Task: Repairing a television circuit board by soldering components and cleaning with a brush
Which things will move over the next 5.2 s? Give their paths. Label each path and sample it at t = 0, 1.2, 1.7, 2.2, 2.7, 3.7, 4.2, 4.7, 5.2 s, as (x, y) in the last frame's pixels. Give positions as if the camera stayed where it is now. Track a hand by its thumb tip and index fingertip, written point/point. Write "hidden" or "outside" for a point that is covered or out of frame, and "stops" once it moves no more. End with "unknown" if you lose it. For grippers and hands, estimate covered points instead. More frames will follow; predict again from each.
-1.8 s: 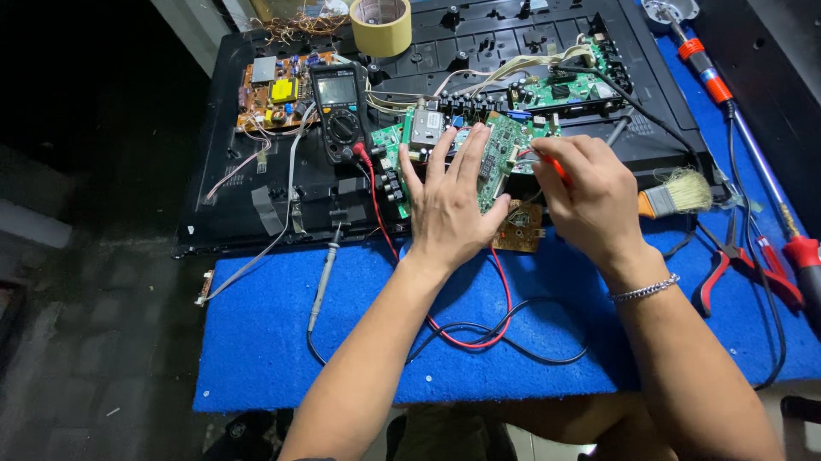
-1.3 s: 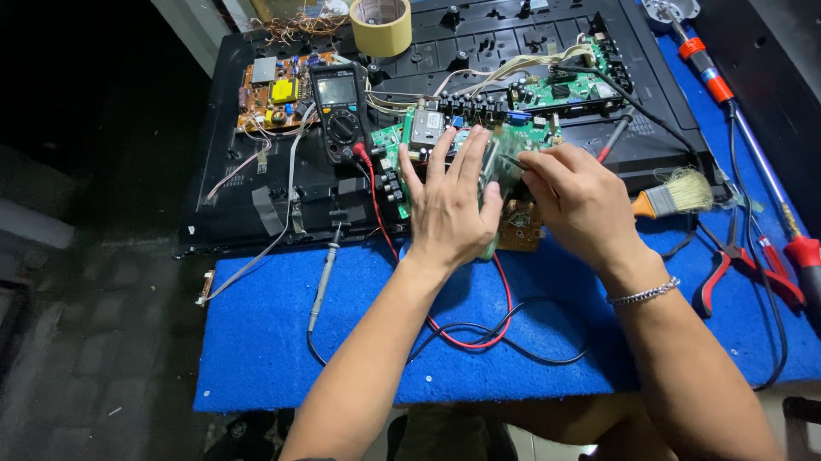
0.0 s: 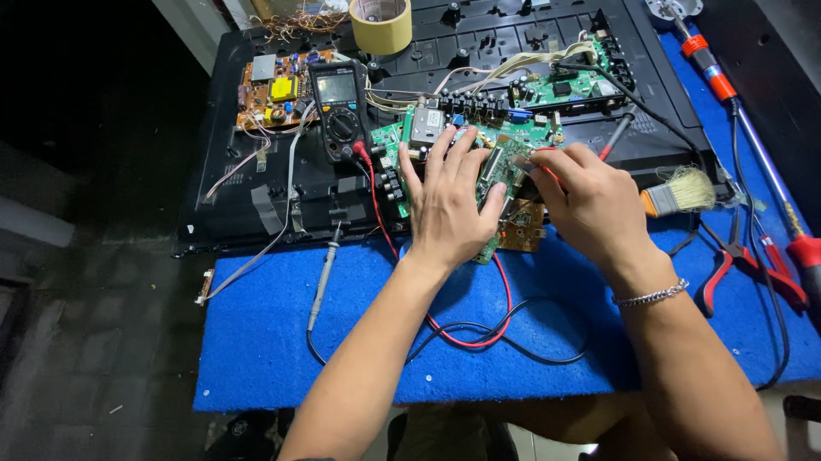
small green circuit board: (498, 183) (500, 178) (503, 173) (494, 162) (490, 174) (485, 179) stops
red utility knife: (549, 173) (549, 160) (573, 156) (598, 151) (558, 170) (563, 179) stops
left hand: (500, 188)/(489, 155) (502, 187)/(490, 158) (511, 189)/(491, 158) (483, 165)/(481, 134) (482, 169)/(483, 141) (513, 193)/(483, 142) stops
right hand: (535, 170)/(530, 160) (545, 159)/(543, 149) (555, 148)/(552, 136) (582, 134)/(581, 126) (543, 163)/(538, 151) (538, 167)/(532, 160) stops

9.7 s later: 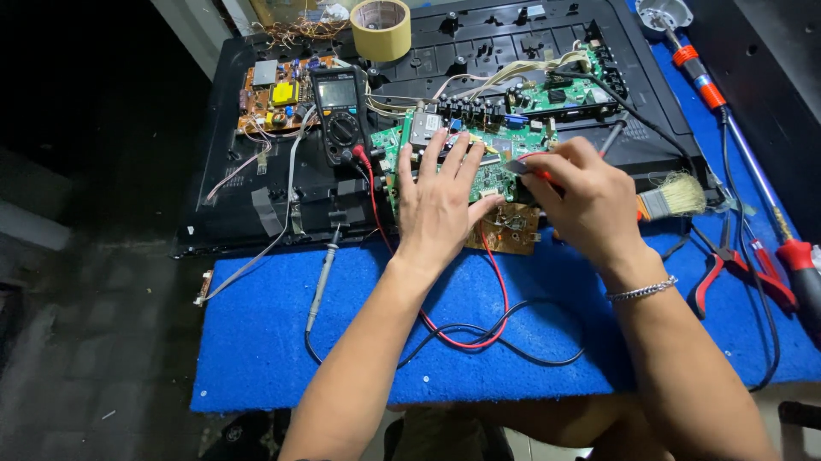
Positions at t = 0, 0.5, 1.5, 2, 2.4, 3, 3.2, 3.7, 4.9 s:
red utility knife: (546, 177) (532, 174) (520, 177) (526, 171) (536, 166) (526, 177) (532, 180) (534, 188) (533, 188)

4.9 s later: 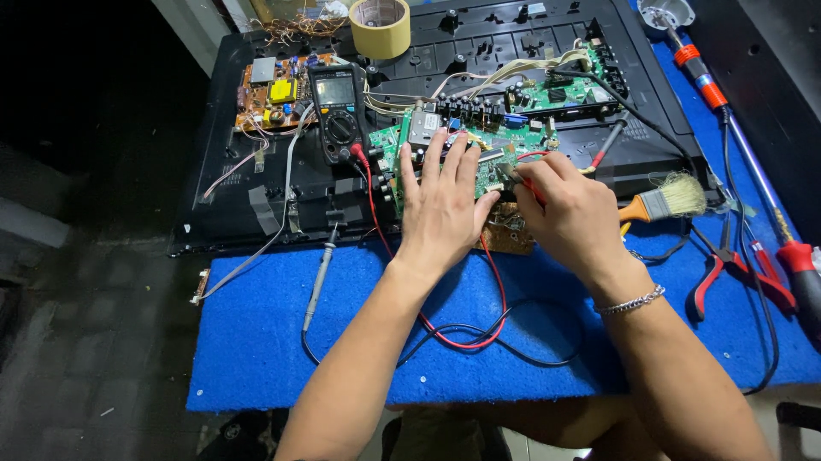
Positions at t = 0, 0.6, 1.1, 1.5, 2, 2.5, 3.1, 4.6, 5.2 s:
red utility knife: (532, 188) (532, 189) (534, 189) (529, 188) (526, 171) (548, 168) (608, 147) (682, 304) (682, 304)
orange-handled paintbrush: (650, 205) (650, 205) (650, 205) (650, 205) (650, 205) (650, 205) (650, 205) (597, 146) (628, 152)
right hand: (517, 186)/(518, 174) (518, 186)/(518, 174) (521, 185)/(519, 178) (521, 185)/(520, 178) (526, 176)/(524, 162) (539, 165)/(536, 151) (581, 140)/(602, 128) (568, 136)/(579, 121) (599, 148)/(601, 137)

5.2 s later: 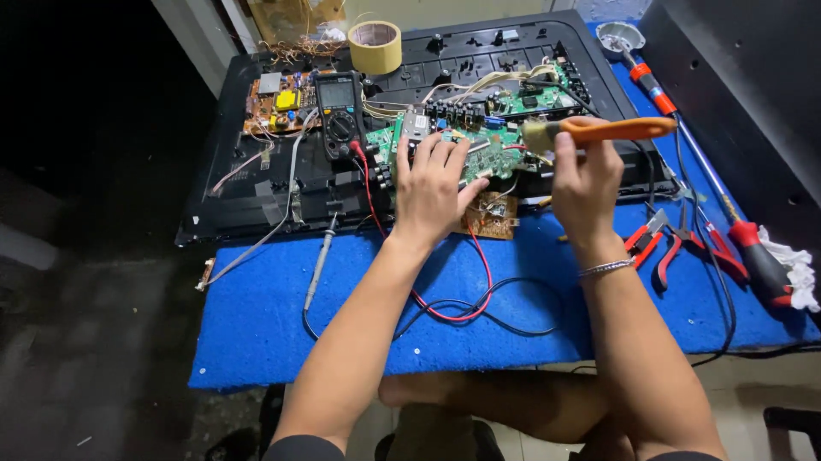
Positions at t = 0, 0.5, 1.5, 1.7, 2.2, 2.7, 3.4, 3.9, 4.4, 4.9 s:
small green circuit board: (476, 164) (455, 157) (462, 177) (467, 176) (486, 158) (487, 155) (485, 157) (488, 157) (477, 158) (470, 159)
orange-handled paintbrush: (584, 132) (563, 146) (510, 159) (500, 163) (537, 147) (534, 152) (534, 154) (551, 145) (519, 171) (574, 154)
left hand: (488, 182)/(467, 143) (482, 160)/(449, 139) (460, 147)/(450, 134) (461, 140)/(460, 133) (473, 159)/(469, 129) (481, 159)/(468, 134) (488, 164)/(475, 143) (487, 160)/(475, 142) (477, 158)/(465, 130) (478, 163)/(464, 128)
right hand: (563, 135)/(564, 127) (541, 152)/(538, 138) (492, 172)/(488, 168) (477, 184)/(480, 179) (502, 165)/(503, 166) (502, 166)/(503, 167) (500, 168)/(508, 160) (516, 160)/(511, 150) (490, 175)/(486, 159) (553, 141)/(516, 148)

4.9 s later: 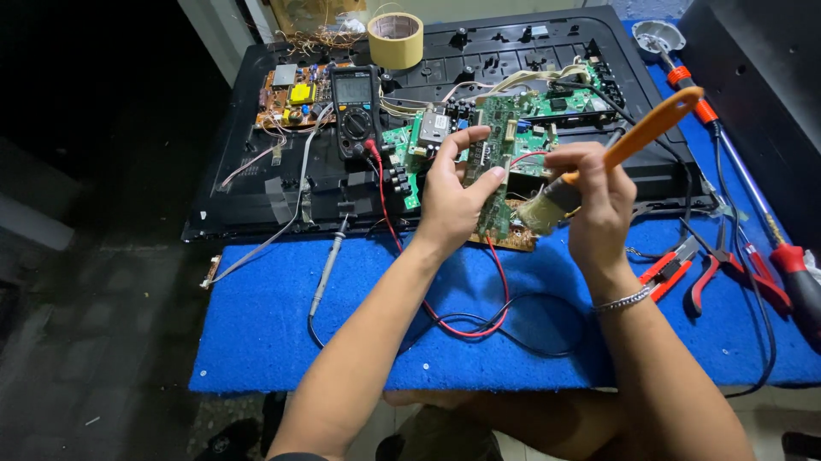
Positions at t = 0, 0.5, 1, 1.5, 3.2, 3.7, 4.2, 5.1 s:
small green circuit board: (491, 164) (489, 159) (479, 153) (466, 152) hidden (476, 129) (481, 140) (483, 139)
red utility knife: (668, 269) (668, 269) (668, 269) (668, 269) (585, 200) (522, 168) (529, 151) (537, 182)
left hand: (500, 169)/(487, 130) (495, 170)/(484, 128) (492, 165)/(474, 119) (478, 163)/(455, 120) unknown
right hand: (588, 150)/(544, 156) (565, 158)/(573, 145) (558, 168)/(549, 171) (596, 150)/(594, 140) (565, 190)/(577, 187) (525, 141)/(520, 126) (523, 148)/(523, 138) (510, 167)/(513, 163)

